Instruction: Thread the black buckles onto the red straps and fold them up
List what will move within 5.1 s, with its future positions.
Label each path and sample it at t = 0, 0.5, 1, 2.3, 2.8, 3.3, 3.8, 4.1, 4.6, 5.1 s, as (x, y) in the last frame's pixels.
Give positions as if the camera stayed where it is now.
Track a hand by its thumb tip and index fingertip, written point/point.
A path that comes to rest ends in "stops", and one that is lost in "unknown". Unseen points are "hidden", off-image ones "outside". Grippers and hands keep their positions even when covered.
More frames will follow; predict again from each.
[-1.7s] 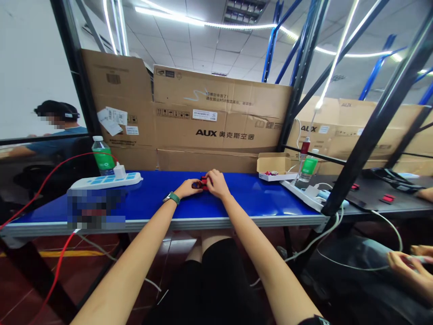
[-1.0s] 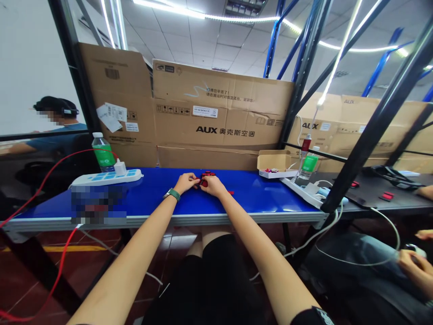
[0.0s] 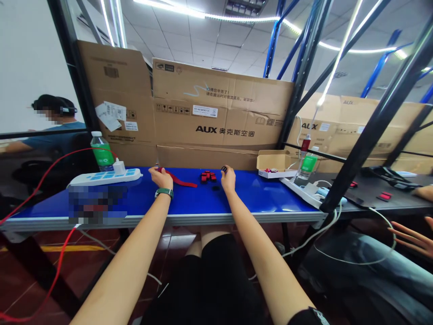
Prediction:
red strap: (180, 181) (188, 193) (185, 179) hidden (184, 175) hidden hidden hidden hidden hidden
black buckle: (223, 170) (226, 173) (227, 171) hidden (229, 185) stops
left hand: (163, 171)/(159, 168) (187, 180)/(187, 180) (184, 182)/(186, 181) (192, 184)/(207, 176) (195, 184)/(203, 182) (201, 181)/(205, 176) (200, 184)/(203, 179) stops
right hand: (223, 172)/(224, 166) (226, 177)/(225, 171) (228, 175)/(226, 169) (226, 178)/(226, 176) (199, 186)/(205, 186) (206, 180)/(204, 182) (203, 180)/(205, 179) (204, 182)/(204, 179) (206, 181)/(207, 181) (206, 178)/(206, 180)

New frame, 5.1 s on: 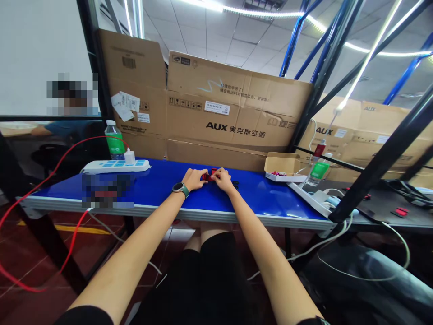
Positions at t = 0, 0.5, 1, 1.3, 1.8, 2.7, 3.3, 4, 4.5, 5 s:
red strap: (207, 178) (217, 176) (206, 177) (206, 175) (190, 169) (202, 182) (193, 188) hidden hidden hidden
red strap: (220, 174) (220, 174) (220, 174) (220, 174) (220, 174) (220, 174) (215, 176) (209, 177) stops
black buckle: (205, 178) (203, 176) (203, 177) (208, 179) (211, 181) (229, 179) hidden hidden hidden hidden
left hand: (208, 181)/(208, 176) (206, 181)/(206, 175) (204, 179)/(207, 176) (204, 177)/(205, 176) (174, 163)/(175, 158) (196, 166)/(195, 164) (198, 178)/(201, 178) (197, 178)/(203, 172) (206, 184)/(210, 180) (208, 184)/(209, 181)
right hand: (213, 176)/(213, 177) (227, 172)/(225, 167) (205, 183)/(206, 177) (206, 181)/(208, 180) (209, 183)/(210, 180) (228, 177)/(231, 178) (215, 180)/(211, 178) (210, 182)/(208, 178) (214, 178)/(212, 179) (213, 179)/(212, 180)

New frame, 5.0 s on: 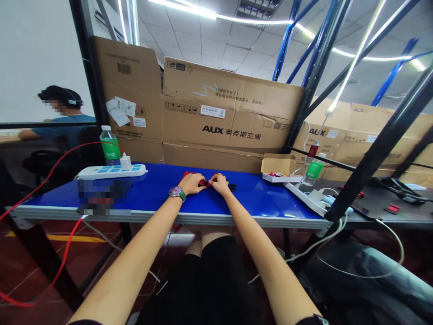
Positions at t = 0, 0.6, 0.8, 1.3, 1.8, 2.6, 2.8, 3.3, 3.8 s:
red strap: (205, 183) (206, 182) (209, 179) (213, 176) (204, 181) (201, 172) (199, 170) (199, 168) (196, 178)
black buckle: (206, 185) (203, 183) (204, 181) (203, 181) (202, 179) (211, 177) (213, 176) (215, 173) (227, 182)
left hand: (205, 187)/(206, 184) (205, 186)/(205, 182) (205, 185)/(206, 180) (204, 185)/(205, 181) (203, 181)/(205, 178) (193, 170)/(196, 166) (188, 168)/(191, 163) (181, 166)/(184, 160) (187, 164)/(187, 159)
right hand: (210, 182)/(210, 182) (210, 178)/(210, 181) (215, 174)/(213, 178) (222, 173)/(218, 172) (203, 186)/(205, 182) (209, 179)/(210, 176) (211, 178)/(212, 176) (216, 176)/(215, 172) (228, 181)/(228, 179)

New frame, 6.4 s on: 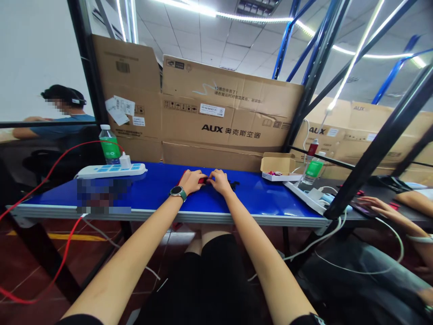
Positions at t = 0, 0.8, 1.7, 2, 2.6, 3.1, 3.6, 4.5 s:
red strap: (204, 181) (210, 182) (215, 179) (211, 183) (204, 178) (202, 174) (187, 166) (195, 179)
black buckle: (207, 181) (205, 182) (203, 181) (201, 179) (203, 178) (210, 178) (221, 182) hidden
left hand: (205, 185)/(207, 179) (207, 186)/(209, 182) (207, 183)/(209, 178) (204, 183)/(207, 176) (205, 180)/(207, 175) (200, 173)/(200, 173) (173, 161)/(174, 159) (193, 181)/(196, 179)
right hand: (209, 180)/(209, 180) (214, 180)/(212, 180) (224, 170)/(221, 173) (224, 174)/(222, 166) (205, 181)/(205, 177) (208, 181)/(211, 178) (222, 181)/(223, 176) (207, 182)/(203, 179)

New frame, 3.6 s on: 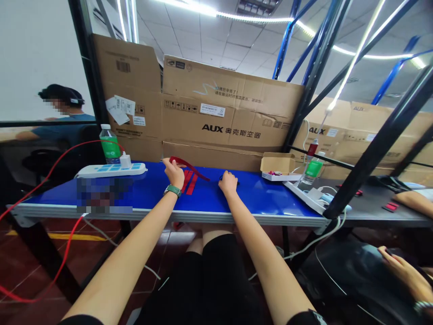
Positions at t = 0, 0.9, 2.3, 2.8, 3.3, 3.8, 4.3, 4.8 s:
red strap: (184, 176) (184, 176) (184, 176) (184, 176) (183, 174) (192, 164) (207, 164) (200, 181)
red strap: (188, 165) (197, 178) (200, 182) stops
black buckle: hidden hidden hidden hidden (224, 178) (217, 174) (209, 175) (206, 171)
left hand: (174, 160)/(175, 158) (193, 181)/(196, 179) (184, 180)/(182, 178) (184, 180)/(179, 178) (179, 179)/(175, 177) (191, 168)/(192, 164) (197, 171)/(203, 166) (203, 174)/(205, 174)
right hand: (223, 181)/(223, 175) (208, 182)/(203, 179) (211, 183)/(209, 179) (225, 182)/(223, 179) (225, 181)/(224, 178) (219, 175)/(217, 176) (211, 174)/(206, 173) (212, 173)/(207, 169)

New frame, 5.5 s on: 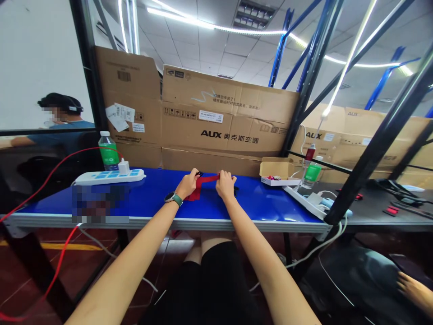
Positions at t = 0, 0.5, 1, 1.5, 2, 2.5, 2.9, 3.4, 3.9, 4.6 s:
black buckle: (199, 174) (203, 178) (206, 181) stops
left hand: (198, 175)/(200, 175) (201, 178)/(202, 180) (205, 182)/(204, 181) (203, 184)/(202, 183) (202, 183)/(201, 183) (206, 184)/(204, 184) (207, 184)/(206, 183) (205, 181)/(207, 180) stops
right hand: (221, 179)/(218, 175) (207, 181)/(208, 181) (209, 182)/(206, 184) (205, 183)/(203, 183) (208, 180)/(206, 180) (207, 184)/(210, 179) stops

